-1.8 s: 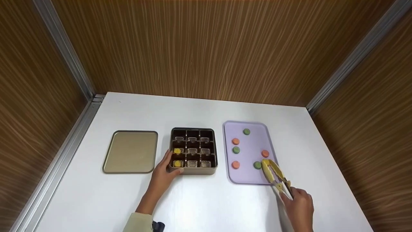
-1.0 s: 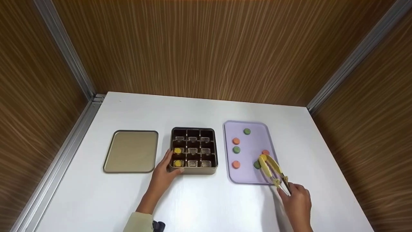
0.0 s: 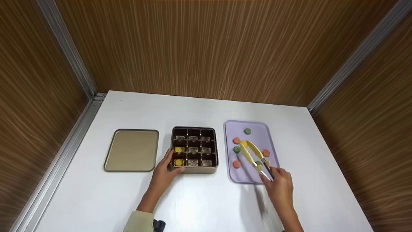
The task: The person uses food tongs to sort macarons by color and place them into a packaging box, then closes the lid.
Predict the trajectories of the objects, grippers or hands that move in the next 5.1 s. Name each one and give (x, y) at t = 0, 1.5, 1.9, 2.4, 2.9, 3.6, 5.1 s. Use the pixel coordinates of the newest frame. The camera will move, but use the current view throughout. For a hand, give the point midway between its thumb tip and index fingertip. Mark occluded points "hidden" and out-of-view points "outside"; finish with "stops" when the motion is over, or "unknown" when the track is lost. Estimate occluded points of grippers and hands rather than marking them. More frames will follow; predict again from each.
yellow food tongs: (257, 161) (207, 144) (199, 144) (197, 146) (197, 145) (217, 146) (250, 162)
yellow macaron: (244, 144) (194, 132) (184, 134) (179, 138) stops
right hand: (268, 170) (221, 152) (211, 151) (209, 152) (210, 152) (228, 156) (262, 172)

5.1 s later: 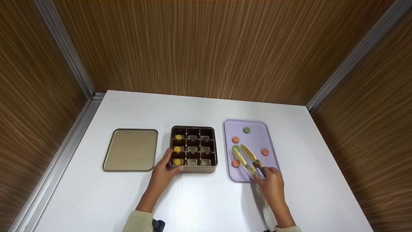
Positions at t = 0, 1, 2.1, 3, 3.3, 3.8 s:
yellow food tongs: (249, 161) (249, 161) (249, 161) (243, 160) (240, 161) (238, 160)
green macaron: (236, 148) (236, 148) (237, 147) (228, 143) (224, 144) (221, 143)
right hand: (262, 171) (261, 170) (262, 171) (255, 168) (251, 170) (249, 170)

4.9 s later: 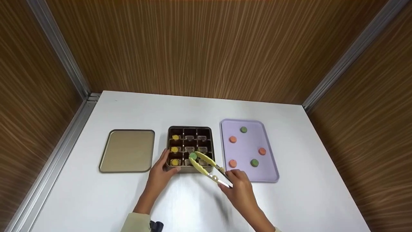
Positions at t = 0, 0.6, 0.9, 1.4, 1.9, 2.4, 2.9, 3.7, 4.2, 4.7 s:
yellow food tongs: (212, 170) (212, 170) (215, 168) (233, 167) (255, 170) (266, 176) (267, 179) (265, 180) (265, 179) (263, 177)
right hand: (225, 178) (225, 177) (228, 176) (245, 176) (266, 181) (277, 188) (278, 191) (277, 191) (277, 191) (274, 187)

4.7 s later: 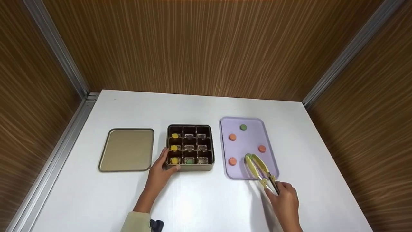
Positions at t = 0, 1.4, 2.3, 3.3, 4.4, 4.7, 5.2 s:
yellow food tongs: (263, 174) (226, 157) (207, 157) (207, 157) (234, 148) (243, 145) (251, 143)
green macaron: (248, 157) (210, 142) (191, 144) (190, 148) stops
right hand: (273, 184) (238, 167) (219, 165) (219, 166) (245, 158) (253, 156) (259, 150)

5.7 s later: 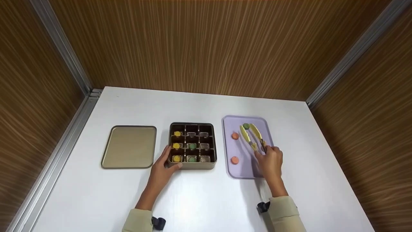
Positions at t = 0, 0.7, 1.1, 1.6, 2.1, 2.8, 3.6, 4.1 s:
yellow food tongs: (256, 140) (254, 140) (254, 140) (254, 140) (254, 140) (250, 141) (239, 138) (226, 137)
green macaron: (246, 126) (246, 126) (246, 126) (246, 126) (246, 127) (241, 128) (228, 124) (214, 123)
right hand: (263, 149) (262, 149) (262, 148) (261, 147) (261, 147) (259, 149) (248, 148) (236, 147)

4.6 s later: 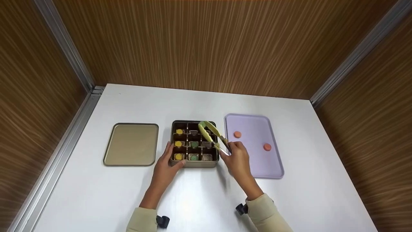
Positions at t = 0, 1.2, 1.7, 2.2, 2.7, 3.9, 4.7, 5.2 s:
yellow food tongs: (216, 139) (211, 142) (226, 143) (246, 144) (248, 149) stops
green macaron: (202, 124) (192, 132) stops
right hand: (227, 147) (222, 150) (237, 151) (254, 154) (257, 158) stops

